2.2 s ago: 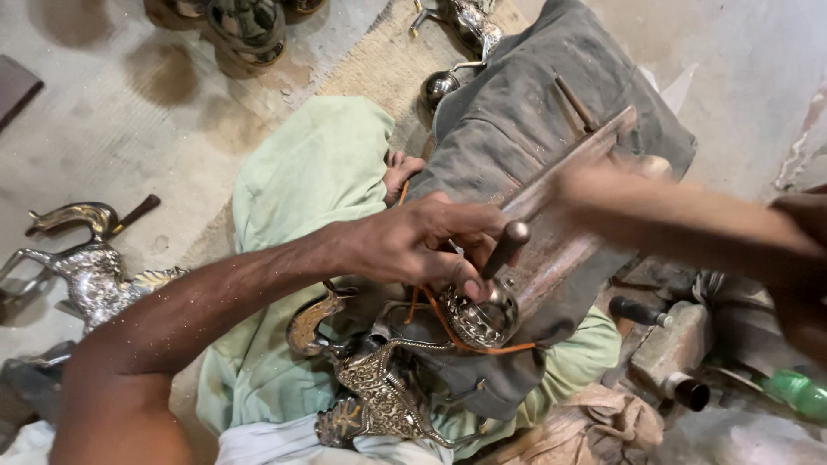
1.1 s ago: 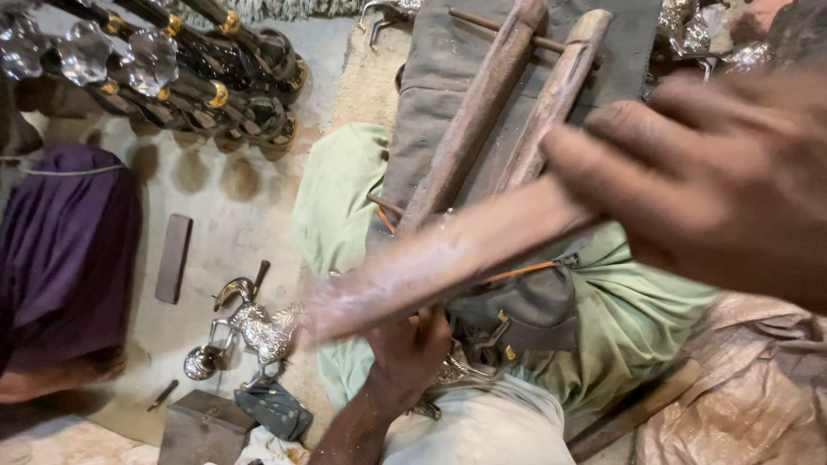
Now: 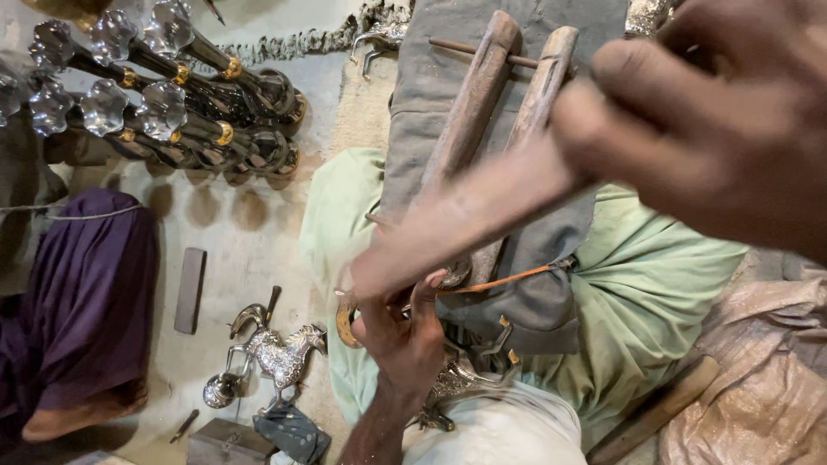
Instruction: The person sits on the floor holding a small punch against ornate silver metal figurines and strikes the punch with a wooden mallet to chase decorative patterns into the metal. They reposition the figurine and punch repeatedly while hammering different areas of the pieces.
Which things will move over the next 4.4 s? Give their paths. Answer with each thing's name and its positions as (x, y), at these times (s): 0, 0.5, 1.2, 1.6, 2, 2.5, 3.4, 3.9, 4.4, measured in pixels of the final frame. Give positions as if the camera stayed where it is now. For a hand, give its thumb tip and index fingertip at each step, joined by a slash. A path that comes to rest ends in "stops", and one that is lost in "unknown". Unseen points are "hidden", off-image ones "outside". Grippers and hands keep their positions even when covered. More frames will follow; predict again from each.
wooden mallet stick: (498, 200) (488, 200) (459, 240) (482, 194) (404, 198) (385, 172) (365, 232) (394, 269) (482, 209)
left hand: (434, 281)/(403, 266) (434, 278)/(402, 263) (430, 288)/(412, 275) (424, 285)/(402, 262) (435, 280)/(405, 263) (442, 279)/(399, 262) (451, 283)/(420, 265) (448, 294)/(427, 274) (435, 289)/(395, 265)
right hand: (611, 145)/(578, 106) (658, 140)/(602, 93) (644, 148)/(591, 113) (627, 127)/(573, 87) (591, 125)/(525, 79) (582, 109)/(496, 51) (580, 138)/(533, 77) (618, 147)/(557, 94) (658, 141)/(575, 86)

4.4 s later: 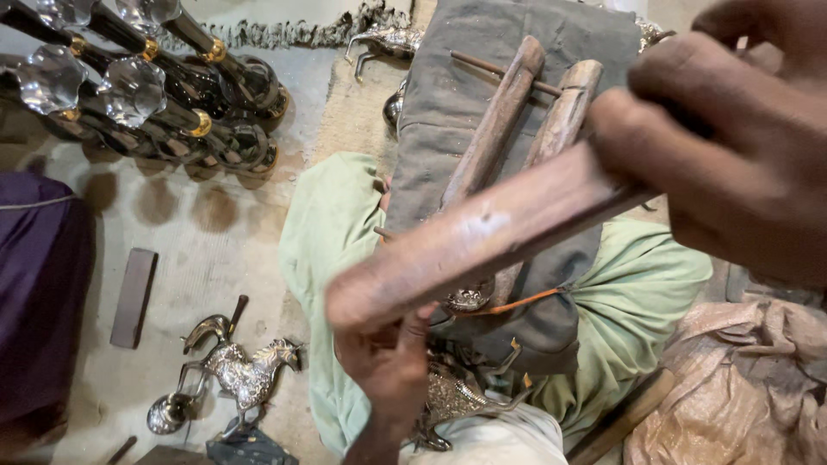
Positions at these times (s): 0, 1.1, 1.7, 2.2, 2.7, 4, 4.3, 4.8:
wooden mallet stick: (498, 230) (462, 185) (426, 182) (380, 166) (392, 163) (490, 165) (456, 167) (474, 184)
left hand: (428, 305)/(388, 279) (443, 294)/(414, 272) (443, 295)/(408, 268) (443, 296)/(409, 267) (446, 300)/(415, 269) (441, 295)/(416, 251) (443, 303)/(413, 266) (442, 298)/(419, 265)
right hand: (670, 179)/(608, 121) (615, 123)/(553, 73) (623, 110)/(550, 67) (592, 128)/(551, 84) (620, 136)/(559, 92) (616, 117)/(556, 78) (585, 100)/(518, 69) (611, 123)/(549, 93)

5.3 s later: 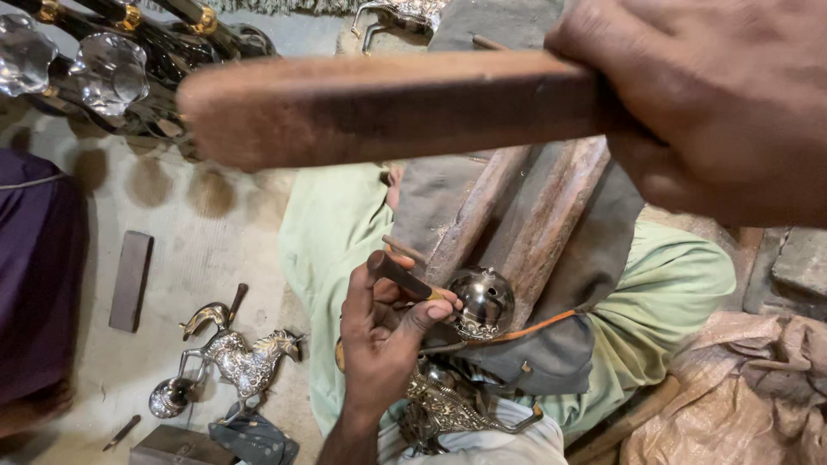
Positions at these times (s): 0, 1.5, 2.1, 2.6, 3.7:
wooden mallet stick: (426, 106) (492, 181) (492, 160) (523, 158) (533, 47)
small metal punch: (411, 283) (414, 295) (418, 280) (440, 281) (448, 259)
left hand: (441, 301)/(409, 259) (431, 309)/(409, 269) (440, 301)/(410, 254) (463, 301)/(445, 256) (467, 288)/(450, 237)
right hand: (624, 115)/(571, 69) (647, 135)/(576, 97) (642, 147)/(584, 87) (656, 98)/(564, 51) (678, 102)/(616, 67)

